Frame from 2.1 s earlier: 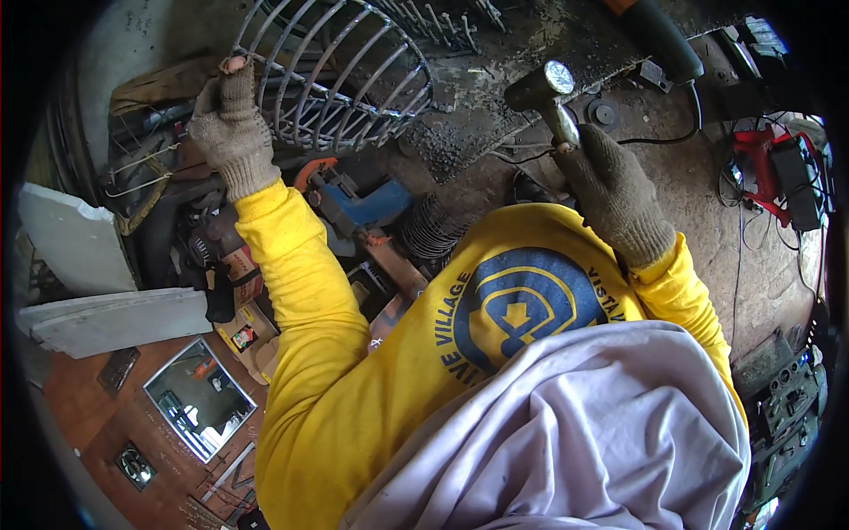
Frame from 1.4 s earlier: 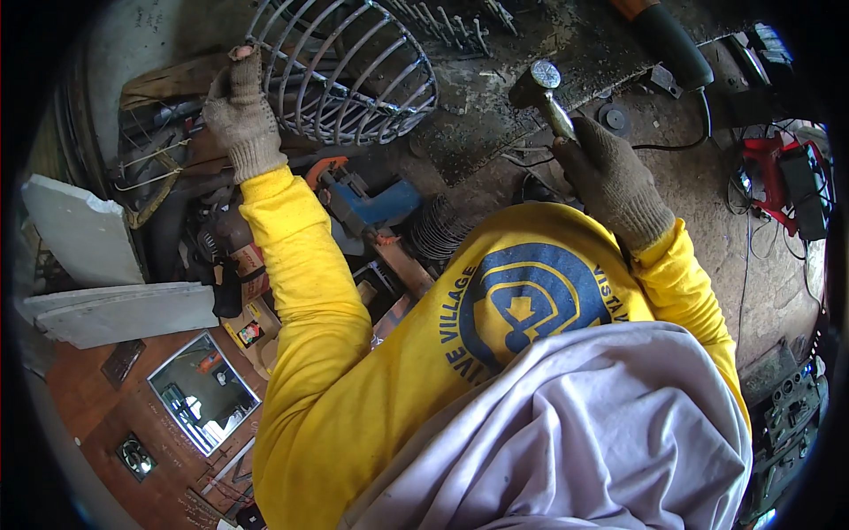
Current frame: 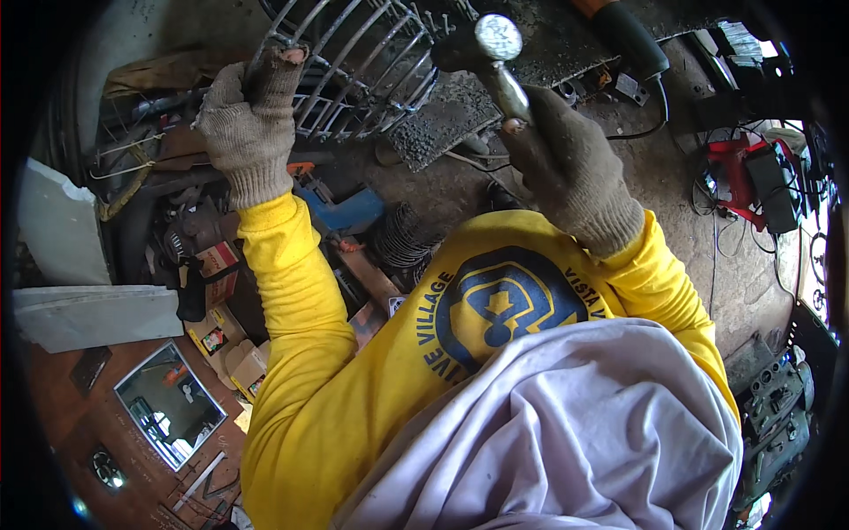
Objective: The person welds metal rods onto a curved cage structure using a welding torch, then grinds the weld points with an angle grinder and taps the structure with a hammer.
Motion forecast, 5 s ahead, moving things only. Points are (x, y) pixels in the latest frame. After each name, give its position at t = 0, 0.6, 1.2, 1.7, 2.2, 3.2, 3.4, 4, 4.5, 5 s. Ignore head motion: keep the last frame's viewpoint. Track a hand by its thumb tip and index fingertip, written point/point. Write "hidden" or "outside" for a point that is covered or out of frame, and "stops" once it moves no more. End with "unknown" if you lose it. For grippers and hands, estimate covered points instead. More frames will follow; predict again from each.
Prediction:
curved metal rod cage: (352, 64) (353, 68) (348, 68) (330, 68) (327, 75) (287, 83) (297, 81) (330, 79) (338, 71) (355, 73)
steel hammer: (496, 74) (483, 106) (499, 70) (487, 44) (454, 64) (476, 73) (469, 74) (486, 78) (486, 67) (486, 67)
left hand: (297, 55)/(258, 74) (300, 56)/(263, 78) (304, 65)/(258, 78) (274, 62)/(243, 76) (266, 71)/(238, 85) (178, 91)/(191, 84) (183, 96)/(207, 84) (208, 92)/(243, 84) (249, 50)/(270, 40) (283, 33)/(299, 31)
right hand: (504, 128)/(513, 111) (505, 140)/(515, 118) (501, 120)/(522, 122) (482, 97)/(502, 88) (464, 119)/(480, 104) (499, 91)/(497, 67) (500, 94)/(489, 65) (507, 118)/(507, 82) (544, 84)/(524, 62) (538, 74)/(523, 54)

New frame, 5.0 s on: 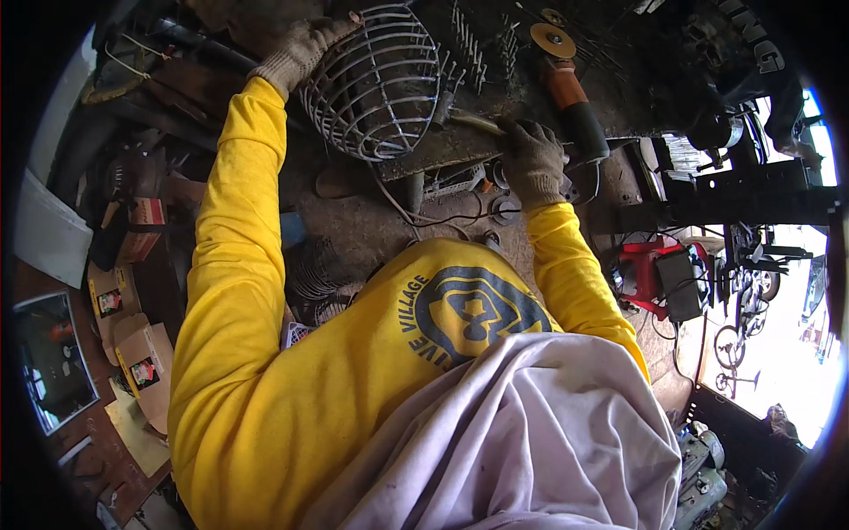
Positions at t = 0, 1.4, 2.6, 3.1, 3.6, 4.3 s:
curved metal rod cage: (371, 85) (379, 74) (386, 68) (370, 65) (357, 66) (355, 67)
left hand: (347, 21)/(351, 29) (341, 26)/(320, 31) (323, 12)/(321, 19) (305, 13)/(303, 20) (285, 20)/(287, 22) (283, 21)/(282, 23)

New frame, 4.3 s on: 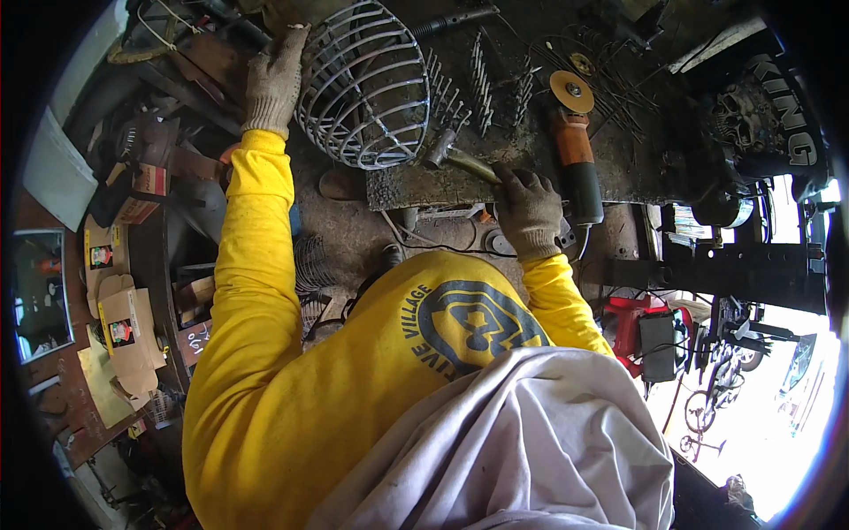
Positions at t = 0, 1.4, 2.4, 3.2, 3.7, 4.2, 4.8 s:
curved metal rod cage: (363, 87) (370, 100) (376, 116) (381, 115) (380, 128) (347, 125) (342, 162)
left hand: (298, 30)/(301, 28) (299, 39)/(305, 41) (307, 62)/(309, 65) (312, 60)/(315, 60) (257, 87)/(282, 71) (192, 130)/(239, 80) (245, 186)/(266, 171)
right hand: (499, 188)/(500, 166) (496, 187)/(502, 166) (480, 132)/(446, 114) (454, 145)/(459, 112) (434, 189)/(442, 161) (422, 201)/(428, 184) (420, 258)/(410, 209)

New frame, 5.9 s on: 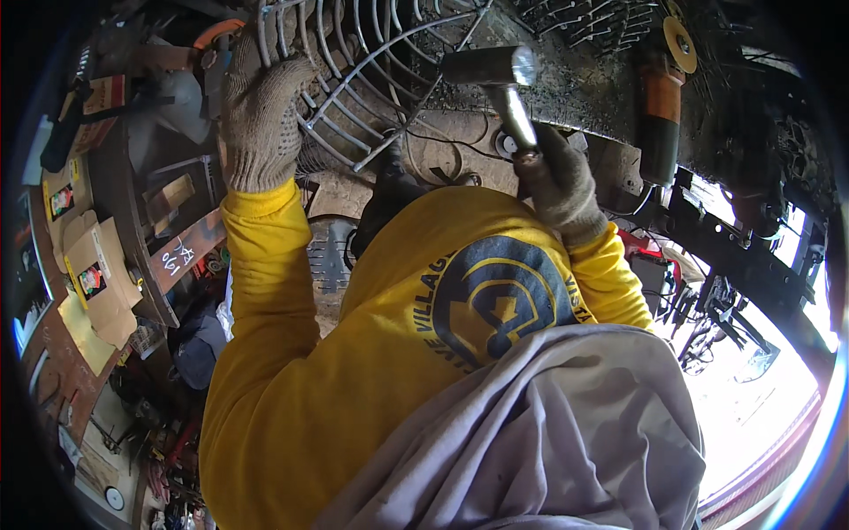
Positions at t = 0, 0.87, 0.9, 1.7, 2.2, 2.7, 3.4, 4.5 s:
curved metal rod cage: (365, 66) (371, 70) (370, 71) (378, 59) (379, 61) (381, 57) (360, 55) (448, 22)
steel hammer: (504, 95) (487, 99) (485, 97) (467, 107) (472, 111) (479, 95) (533, 81) hidden
left hand: (294, 65)/(308, 53) (300, 60)/(300, 0) (295, 66)/(302, 5) (300, 39)/(305, 6) (308, 33)/outside (310, 29)/outside (250, 55)/outside outside
right hand: (520, 153)/(516, 130) (497, 155)/(499, 134) (495, 154)/(497, 133) (478, 154)/(488, 127) (480, 153)/(493, 127) (482, 150)/(499, 125) (553, 120)/(576, 90) (698, 69)/(587, 27)

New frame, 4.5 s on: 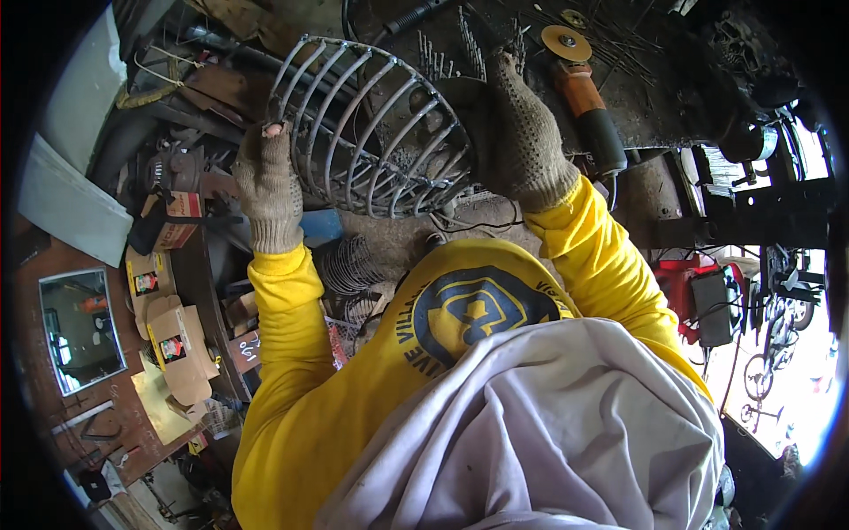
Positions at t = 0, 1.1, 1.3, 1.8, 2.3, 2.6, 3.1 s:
curved metal rod cage: (371, 129) (341, 133) (342, 124) (345, 129) (344, 124) (349, 114) (342, 102)
left hand: (267, 124)/(281, 121) (250, 113)/(249, 124) (266, 98)/(254, 118) (251, 103)/(251, 101) (252, 103)/(252, 86) (273, 109)/(262, 75) (268, 80)/(261, 80)
right hand: (502, 55)/(426, 90) (548, 109)/(506, 120) (543, 120)/(517, 123) (497, 165)/(499, 145) (499, 148)/(503, 128) stops

